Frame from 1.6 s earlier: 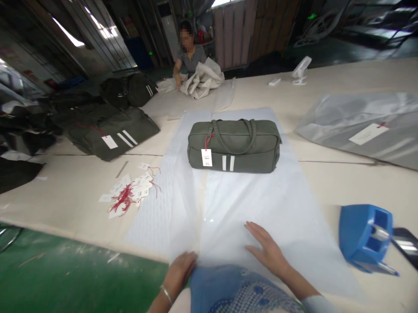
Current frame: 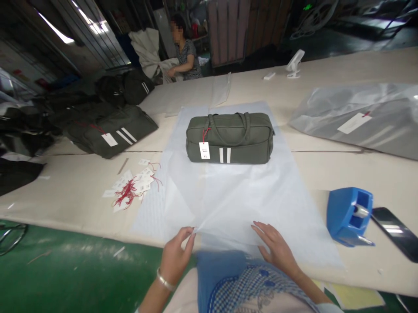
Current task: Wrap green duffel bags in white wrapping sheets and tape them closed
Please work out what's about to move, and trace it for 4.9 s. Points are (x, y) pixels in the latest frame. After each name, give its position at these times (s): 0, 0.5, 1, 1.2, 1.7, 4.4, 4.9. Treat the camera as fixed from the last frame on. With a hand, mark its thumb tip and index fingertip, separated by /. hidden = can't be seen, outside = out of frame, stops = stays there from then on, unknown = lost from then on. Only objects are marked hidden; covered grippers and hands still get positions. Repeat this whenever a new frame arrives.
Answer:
white translucent wrapping sheet: (230, 187) (226, 181) (221, 157) (224, 137) (235, 119) (249, 189) (234, 196)
left hand: (193, 236)/(194, 232) (185, 214)/(192, 209) (175, 172)/(180, 168) (179, 136)/(181, 134) (201, 87)/(200, 89) (198, 164)/(195, 166) (197, 166)/(195, 166)
right hand: (261, 241)/(252, 226) (297, 210)/(293, 204) (300, 165)/(298, 161) (305, 126)/(302, 121) (274, 79)/(274, 81) (244, 218)/(244, 199) (267, 150)/(268, 149)

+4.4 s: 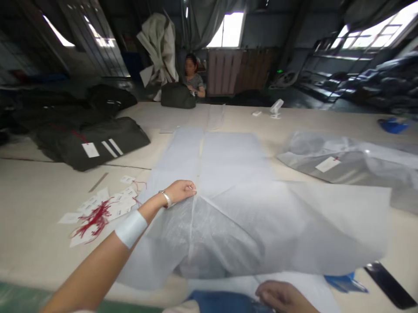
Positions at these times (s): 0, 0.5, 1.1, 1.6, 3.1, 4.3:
white translucent wrapping sheet: (251, 228) (236, 236) (243, 229) (238, 233) (221, 246) (224, 255)
left hand: (198, 194)/(193, 194) (196, 196)/(192, 195) (201, 188)/(195, 187) (202, 195)/(197, 195) (161, 186)/(164, 181) (201, 234)/(208, 219)
right hand: (255, 271)/(253, 244) (270, 188)/(269, 185) (268, 186)/(267, 191) (265, 194)/(269, 200) (201, 212)/(193, 206) (201, 213)/(193, 209)

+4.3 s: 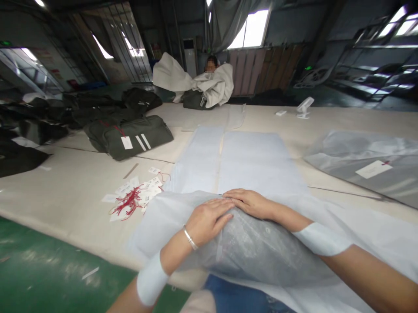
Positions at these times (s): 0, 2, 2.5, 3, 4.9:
white translucent wrapping sheet: (255, 242) (226, 196) (226, 192) (233, 182) (274, 238)
right hand: (230, 202)/(221, 198) (216, 159)/(217, 154) (218, 152)/(218, 152) (220, 141)/(220, 144) (224, 261)/(216, 255)

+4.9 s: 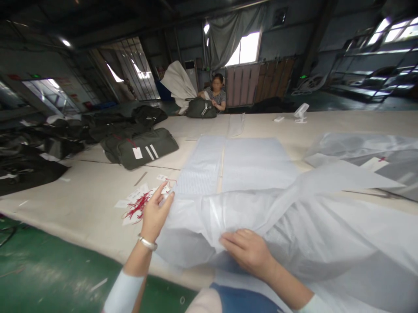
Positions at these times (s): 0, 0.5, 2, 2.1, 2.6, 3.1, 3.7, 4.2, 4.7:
white translucent wrapping sheet: (271, 224) (268, 228) (284, 235) (282, 234) (269, 230) (280, 234) (272, 230) (270, 231) (276, 231)
left hand: (174, 193)/(166, 184) (161, 220)/(155, 207) (212, 243)/(222, 233) (212, 242)/(222, 233) (215, 244)/(222, 234) (220, 242)/(222, 232) (219, 238)/(218, 224) (215, 244)/(221, 234) (215, 243)/(222, 234)
right hand: (228, 247)/(221, 242) (229, 247)/(221, 242) outside outside/(408, 247) outside (354, 253)/(351, 231) (308, 260)/(299, 240) (382, 240)/(376, 231) (375, 256)/(362, 244)

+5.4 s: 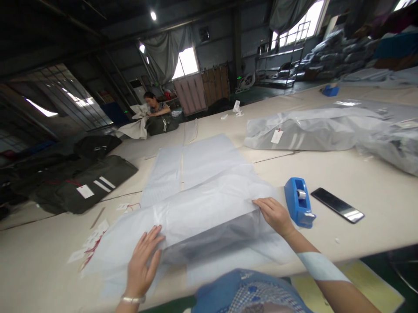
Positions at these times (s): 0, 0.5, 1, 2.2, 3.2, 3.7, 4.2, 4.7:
white translucent wrapping sheet: (202, 214) (206, 213) (205, 212) (184, 215) hidden hidden (193, 213) (187, 218)
clear tape strip: hidden hidden (309, 208) (232, 213) hidden hidden hidden hidden
clear tape strip: hidden hidden hidden hidden hidden (310, 206) (306, 228) (242, 230)
right hand: (262, 207)/(253, 201) (280, 207)/(275, 201) (309, 204)/(311, 207) (232, 209)/(236, 220) (283, 218)/(283, 229) (307, 202)/(312, 207) (309, 225)/(311, 229) (243, 232)/(244, 231)

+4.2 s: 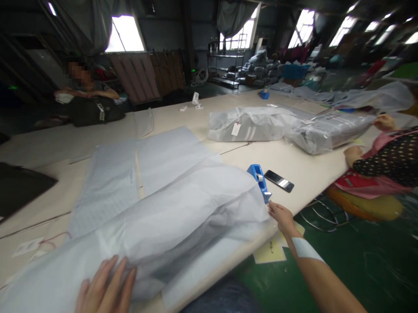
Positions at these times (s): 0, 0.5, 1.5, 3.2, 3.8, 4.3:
white translucent wrapping sheet: (165, 224) (158, 234) (159, 233) (177, 221) (145, 257) (148, 247)
clear tape strip: (268, 204) (227, 228) (182, 243) hidden hidden hidden
clear tape strip: hidden hidden hidden (253, 230) outside (104, 295)
left hand: (131, 277)/(130, 259) (129, 276)/(126, 262) (130, 281)/(126, 267) (97, 306)/(113, 269) outside/(99, 284) (83, 312)/(108, 292)
right hand: (270, 201)/(271, 204) (230, 230)/(229, 227) (181, 244)/(190, 263) (257, 232)/(258, 231) outside (99, 306)/(109, 297)

